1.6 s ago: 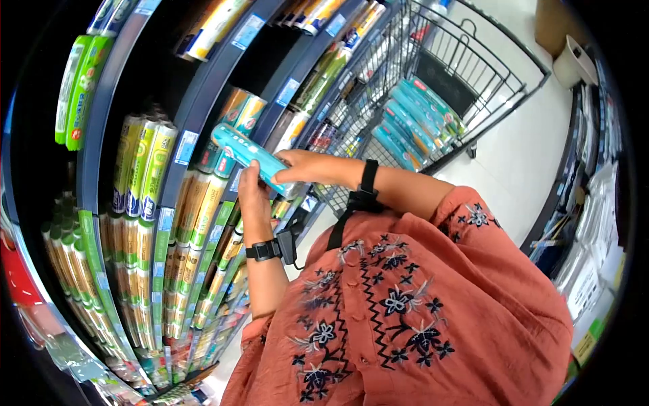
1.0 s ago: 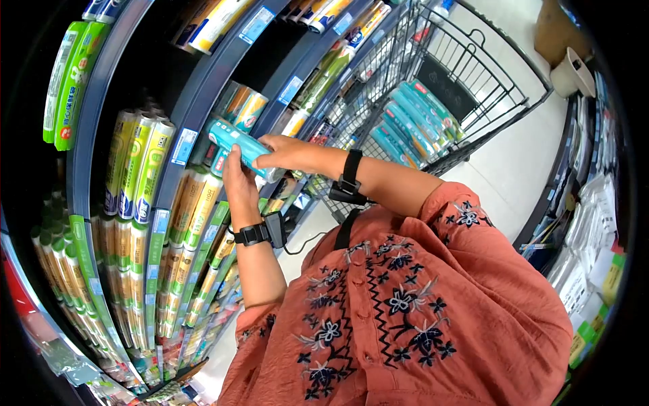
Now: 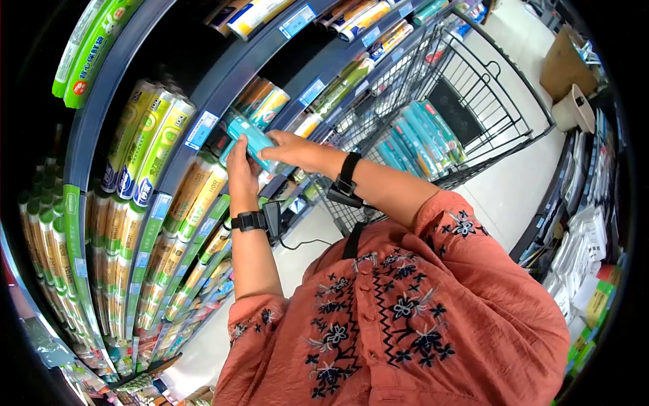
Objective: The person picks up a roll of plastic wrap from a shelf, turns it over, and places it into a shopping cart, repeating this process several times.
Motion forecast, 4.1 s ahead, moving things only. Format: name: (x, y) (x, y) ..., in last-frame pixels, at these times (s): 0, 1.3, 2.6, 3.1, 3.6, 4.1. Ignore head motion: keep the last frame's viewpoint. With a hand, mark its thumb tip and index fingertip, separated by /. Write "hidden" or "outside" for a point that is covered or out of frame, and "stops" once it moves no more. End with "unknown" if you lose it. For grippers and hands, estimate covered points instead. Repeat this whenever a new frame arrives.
teal plastic wrap roll: (251, 140) (262, 152) (260, 136) (245, 115) (246, 113) (233, 106)
left hand: (241, 133)/(252, 137) (259, 173)/(258, 160) (212, 174)/(222, 177) (211, 159)/(211, 158) (216, 143)/(216, 141) (286, 151)/(281, 148)
right hand: (258, 153)/(262, 146) (280, 117)/(281, 117) (282, 92)/(295, 90) (271, 80)/(277, 76) (265, 84)/(263, 79) (338, 110)/(334, 108)

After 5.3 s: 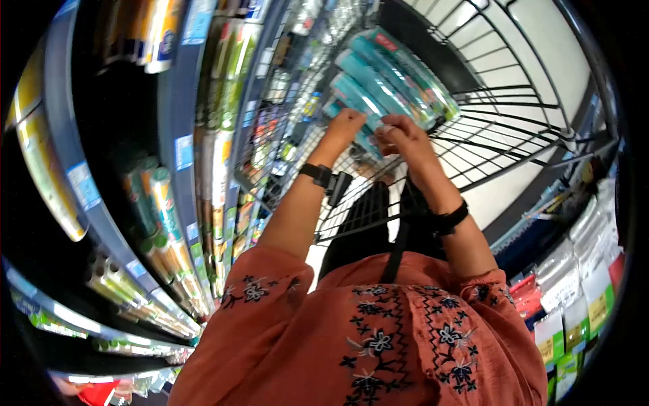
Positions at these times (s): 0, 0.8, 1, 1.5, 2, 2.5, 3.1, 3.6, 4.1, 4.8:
teal plastic wrap roll: (359, 118) (357, 106) (342, 113) (261, 175) (258, 229) (290, 201) (256, 222) (159, 265) (159, 258) (156, 263)
left hand: (365, 115)/(358, 118) (366, 96)/(353, 95) (347, 99)/(335, 91) (236, 172)/(243, 156) (237, 224)/(246, 209) (266, 202)/(269, 186) (232, 227)/(243, 209) (164, 265)/(175, 243) (162, 251)/(174, 236) (152, 255)/(162, 241)
right hand: (385, 128)/(382, 121) (387, 123)/(383, 120) (392, 122)/(389, 115) (346, 153)/(349, 145) (314, 242)/(322, 213) (343, 233)/(340, 204) (313, 256)/(309, 221) (198, 284)/(201, 259) (178, 275)/(189, 255) (172, 274)/(183, 256)

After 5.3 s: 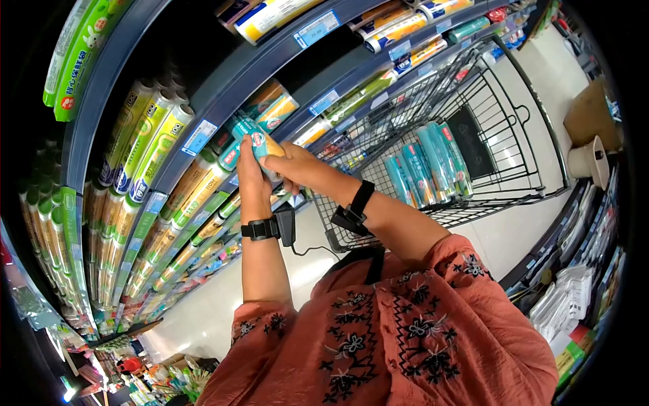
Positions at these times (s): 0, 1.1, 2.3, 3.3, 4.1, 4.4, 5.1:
teal plastic wrap roll: (258, 141) (253, 146) (289, 185) (252, 208) (244, 210) (245, 206) (226, 220)
left hand: (245, 136)/(261, 137) (238, 137)/(253, 140) (226, 206)/(241, 197) (205, 236)/(208, 219) (198, 242)/(202, 224) (200, 238)/(204, 218) (191, 241)/(194, 220)
right hand: (264, 159)/(276, 162) (258, 164)/(271, 167) (344, 149)/(336, 162) (300, 186)/(295, 163) (294, 186)/(288, 163) (300, 184)/(294, 157) (279, 209)/(262, 182)

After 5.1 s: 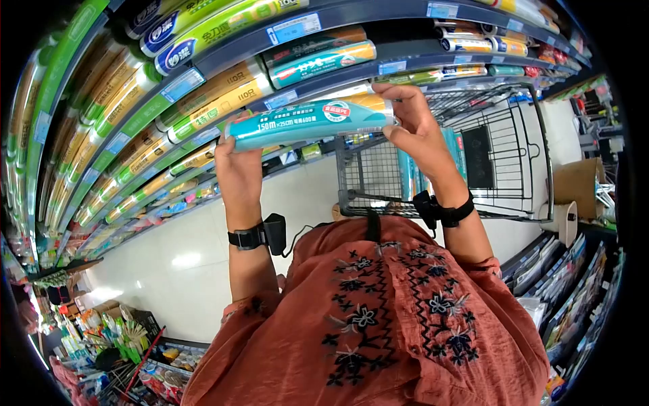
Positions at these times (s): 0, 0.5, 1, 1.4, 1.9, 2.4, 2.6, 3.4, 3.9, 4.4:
teal plastic wrap roll: (309, 121) (290, 126) (282, 130) (294, 123) (321, 99) (333, 49) (319, 42) (310, 44) stops
left hand: (231, 138)/(242, 115) (214, 151)/(222, 129) (206, 159)/(215, 138) (221, 154)/(223, 134) (253, 119)/(251, 112) (289, 69)/(274, 65) (285, 57)/(277, 60) (290, 53)/(278, 58) (285, 53)/(266, 66) (281, 49)/(274, 56)
right hand: (388, 130)/(386, 95) (370, 128)/(361, 93) (358, 122)/(346, 92) (365, 108)/(360, 88) (397, 77)/(389, 77) (392, 38)/(389, 37) (376, 28)/(373, 30) (361, 25)/(355, 25) stops

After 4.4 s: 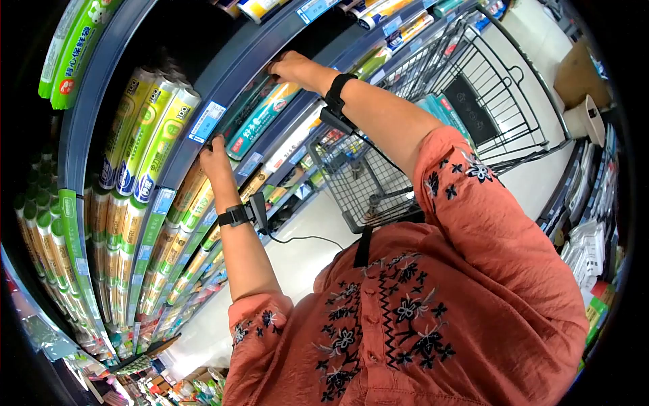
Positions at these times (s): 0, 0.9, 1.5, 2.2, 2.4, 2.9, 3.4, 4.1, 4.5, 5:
teal plastic wrap roll: hidden hidden hidden hidden hidden (436, 126) (436, 126) (432, 131) (430, 131) (413, 113)
left hand: (217, 134)/(218, 138) (224, 130)/(220, 144) (223, 142)/(213, 146) (226, 146)/(217, 147) (237, 157)/(228, 154) (332, 193)/(331, 188) (358, 190)/(354, 189) (381, 181)/(376, 183) (374, 184)/(371, 187) (345, 169)/(346, 168)
right hand: (268, 70)/(269, 71) (276, 67)/(278, 68) (278, 72)/(281, 76) (281, 73)/(284, 71) (296, 79)/(293, 76) (389, 165)/(389, 169) (425, 122)/(434, 119) (435, 148)/(440, 145) (426, 146)/(435, 150) (431, 117)/(425, 127)

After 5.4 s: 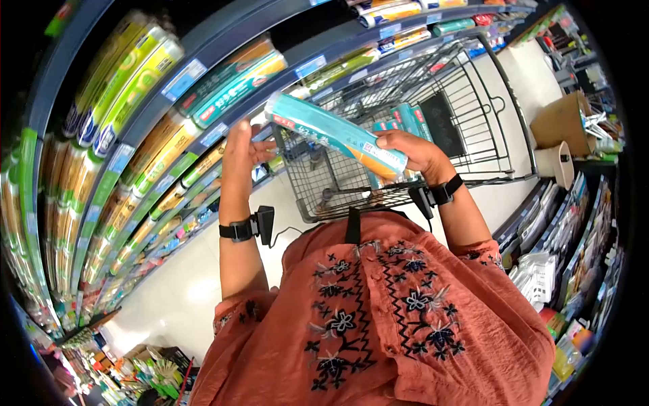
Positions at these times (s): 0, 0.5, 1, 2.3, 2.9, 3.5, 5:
teal plastic wrap roll: (337, 135) (251, 147) (248, 134) (250, 163) (239, 160) (245, 140) (223, 68)
left hand: (244, 123)/(250, 120) (178, 160)/(200, 159) (181, 164)/(195, 154) (185, 188)/(196, 170) (175, 177)/(195, 172) (182, 141)/(201, 131) (216, 177)/(225, 171)
right hand: (378, 139)/(360, 148) (317, 108)/(298, 118) (322, 98)/(308, 107) (323, 133)/(313, 133) (312, 128)/(306, 132) (323, 134)/(320, 124) (262, 29)/(263, 25)

